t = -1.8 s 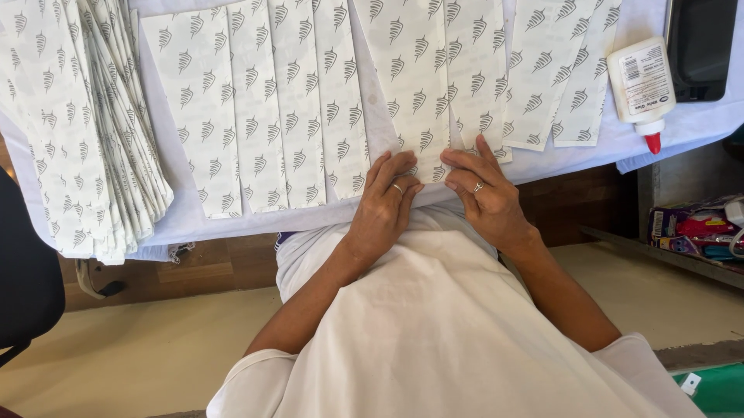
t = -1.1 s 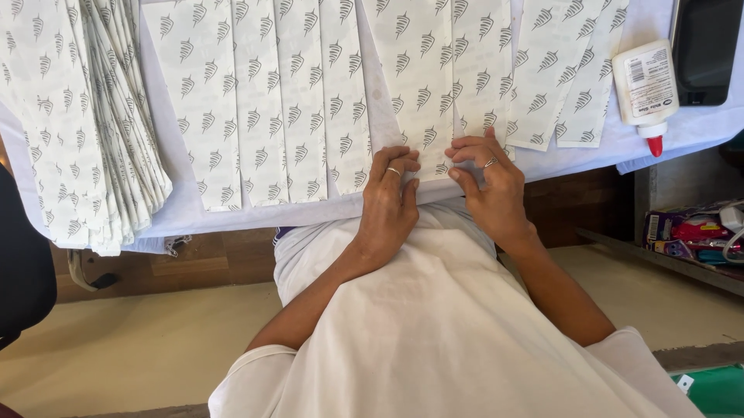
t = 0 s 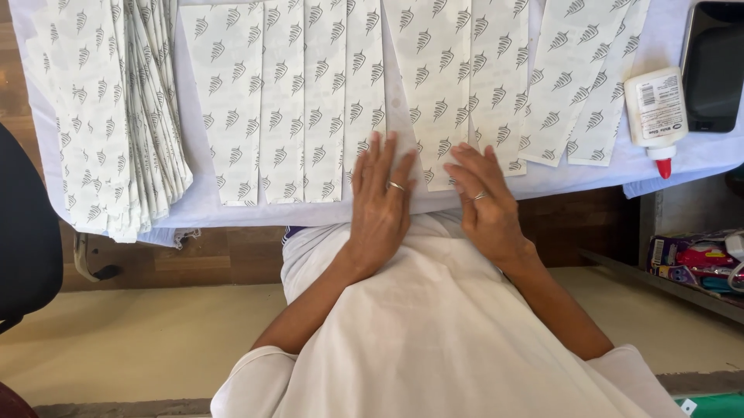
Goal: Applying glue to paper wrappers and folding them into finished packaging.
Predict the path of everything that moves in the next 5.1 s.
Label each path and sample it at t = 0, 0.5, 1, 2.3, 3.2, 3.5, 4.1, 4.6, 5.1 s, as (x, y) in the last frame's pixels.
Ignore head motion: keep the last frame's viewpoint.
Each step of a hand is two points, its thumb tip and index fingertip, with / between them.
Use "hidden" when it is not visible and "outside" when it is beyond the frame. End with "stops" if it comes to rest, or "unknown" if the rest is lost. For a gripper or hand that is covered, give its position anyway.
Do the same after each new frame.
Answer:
leaf-print paper wrapper: (436, 91) (492, 79) (491, 86) stops
leaf-print paper wrapper: (365, 95) (414, 78) (417, 92) (417, 94) (406, 92) (426, 86) (451, 92) stops
leaf-print paper wrapper: (324, 100) (324, 100) (324, 100) (324, 100) (324, 100) (343, 93) (398, 100) stops
left hand: (412, 178)/(414, 152) (463, 188)/(446, 137) (414, 195)/(414, 182) (408, 176)/(408, 170) (391, 173)/(381, 152) (430, 172)/(386, 131) (402, 200)/(401, 177) (399, 199)/(397, 195) (400, 188)/(394, 192)
right hand: (457, 183)/(446, 164) (478, 176)/(483, 142) (437, 195)/(440, 184) (443, 176)/(444, 172) (443, 179)/(429, 165) (438, 187)/(440, 149) (418, 206)/(416, 184) (423, 197)/(423, 193) (420, 187)/(426, 191)

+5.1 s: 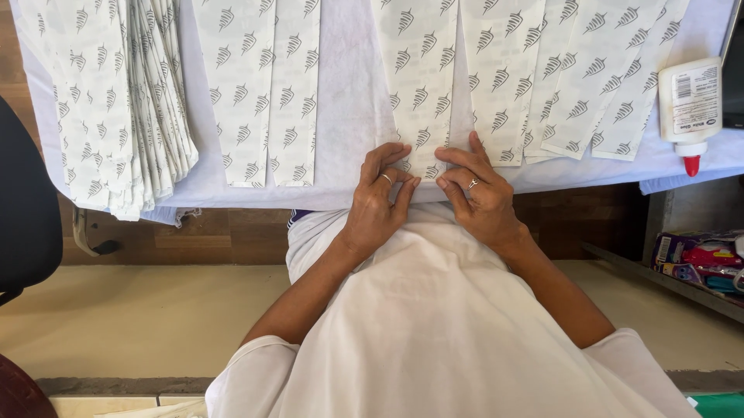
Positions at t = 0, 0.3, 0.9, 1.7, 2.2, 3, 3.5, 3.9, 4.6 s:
leaf-print paper wrapper: (420, 85) (420, 86) (419, 80) (421, 78) (422, 74) (476, 74) stops
leaf-print paper wrapper: (294, 91) (294, 91) (294, 91) (294, 91) (291, 79) (386, 74) (404, 83) stops
left hand: (416, 176)/(410, 180) (416, 174)/(405, 175) (428, 172)/(414, 164) (409, 171)/(404, 161) (341, 135)/(311, 111) (410, 189)/(407, 153) (403, 185)/(403, 180) (401, 183)/(398, 181) (401, 176)/(397, 182)
right hand: (437, 176)/(443, 180) (432, 175)/(444, 178) (443, 167)/(445, 159) (427, 172)/(435, 158) (427, 182)/(409, 162) (416, 184)/(414, 154) (432, 185)/(430, 173) (431, 184)/(431, 178) (427, 173)/(434, 177)

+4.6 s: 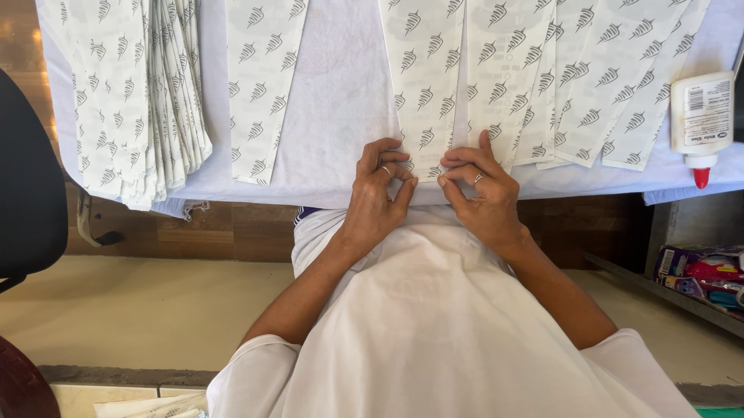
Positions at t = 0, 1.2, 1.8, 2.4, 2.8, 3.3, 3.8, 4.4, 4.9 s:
leaf-print paper wrapper: (424, 85) (424, 76) (422, 74) (443, 69) stops
leaf-print paper wrapper: (262, 88) (262, 88) (336, 75) (365, 84) (367, 87) (367, 90) (368, 73) (373, 77) (377, 80)
left hand: (412, 177)/(409, 182) (404, 173)/(403, 165) (421, 154)/(369, 111) (367, 185)/(369, 162) (366, 191)/(366, 188) (367, 173)/(357, 178) (359, 172)/(354, 169) (362, 171)/(355, 166) (347, 194)/(346, 185)
right hand: (439, 175)/(445, 179) (429, 174)/(443, 171) (431, 183)/(429, 144) (384, 190)/(377, 168) (392, 186)/(393, 182) (388, 172)/(399, 178) (394, 173)/(392, 167) (393, 172)/(394, 166) (397, 178)/(392, 169)

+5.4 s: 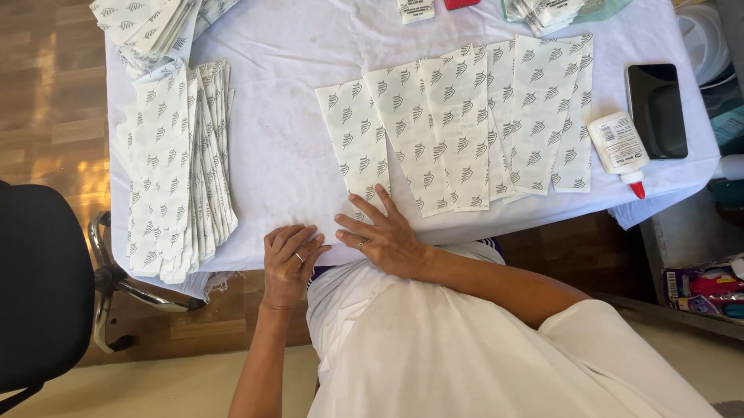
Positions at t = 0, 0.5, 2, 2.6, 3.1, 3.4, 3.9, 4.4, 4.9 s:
bundle of leaf-print wrappers: hidden hidden (384, 107) (371, 134) (407, 155) (410, 165) stops
left hand: (328, 244)/(322, 236) (319, 231)/(295, 250) (397, 125)/(390, 121) (398, 148)/(357, 117) (364, 164)/(321, 134) (368, 173)/(326, 138) (372, 171)/(335, 143) (373, 172)/(341, 148) (371, 172)/(342, 149)
right hand: (345, 240)/(339, 233) (466, 176)/(470, 177) (417, 161)/(415, 118) (427, 170)/(436, 137) (461, 164)/(481, 142) (487, 179)/(494, 137) (508, 153)/(508, 150) (502, 158)/(503, 154) (501, 155)/(501, 150)

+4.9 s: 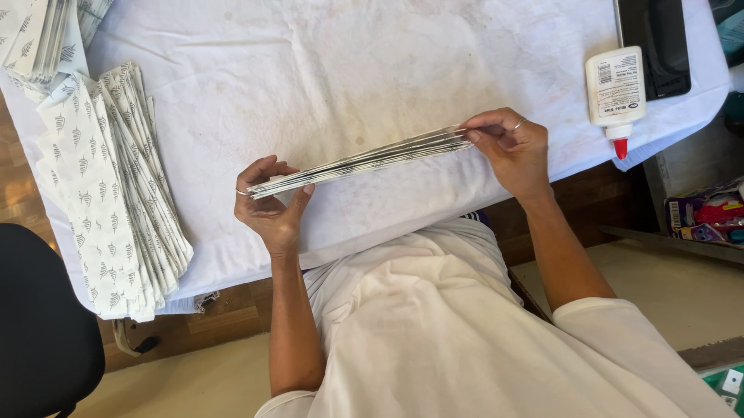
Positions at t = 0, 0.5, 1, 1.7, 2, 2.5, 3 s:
bundle of leaf-print wrappers: (362, 163) (361, 163) (359, 166) (387, 183) (354, 255) (446, 343) (430, 232)
left hand: (315, 179)/(274, 160) (316, 180)/(275, 160) (321, 178)/(282, 161) (287, 201)/(217, 153) (480, 324)/(466, 270) (456, 354)/(464, 354) (383, 259)/(383, 254)
right hand: (465, 131)/(464, 125) (473, 134)/(474, 133) (491, 136)/(480, 95) (483, 177)/(504, 127) (461, 273)/(478, 237) (467, 379)/(455, 371) (446, 259)/(421, 203)

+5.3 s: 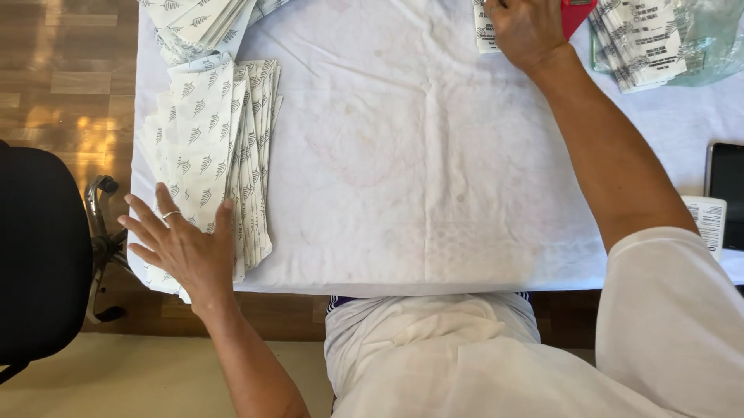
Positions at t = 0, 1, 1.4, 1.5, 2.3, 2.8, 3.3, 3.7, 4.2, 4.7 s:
small stack of leaf-print wrappers: hidden (372, 158) (400, 173) (408, 189) (408, 189) (408, 189) (404, 182) (415, 185) stops
leaf-print paper wrapper: hidden (414, 137) (495, 178) (494, 181) (502, 205) (501, 206) (531, 197) (590, 199) (593, 206) (593, 206)
leaf-print paper wrapper: hidden hidden hidden (415, 182) (415, 182) (415, 182) (422, 172) (528, 189) (517, 198) (518, 201)
left hand: (228, 201)/(160, 189) (428, 219)/(407, 192) (430, 236)/(439, 216) (473, 257)/(479, 243) (502, 283)/(499, 279) (489, 279)/(500, 273) (459, 247)/(461, 222) (523, 275)/(539, 254) (513, 285)/(513, 273) (519, 287)/(511, 279)
right hand: (525, 13)/(507, 24) (431, 240)/(427, 217) (498, 268)/(497, 240) (505, 271)/(503, 244) (510, 283)/(515, 280) (516, 278)/(516, 275) (524, 276)/(523, 254) (609, 262)/(601, 242) (529, 284)/(534, 274) (530, 287)/(535, 280)

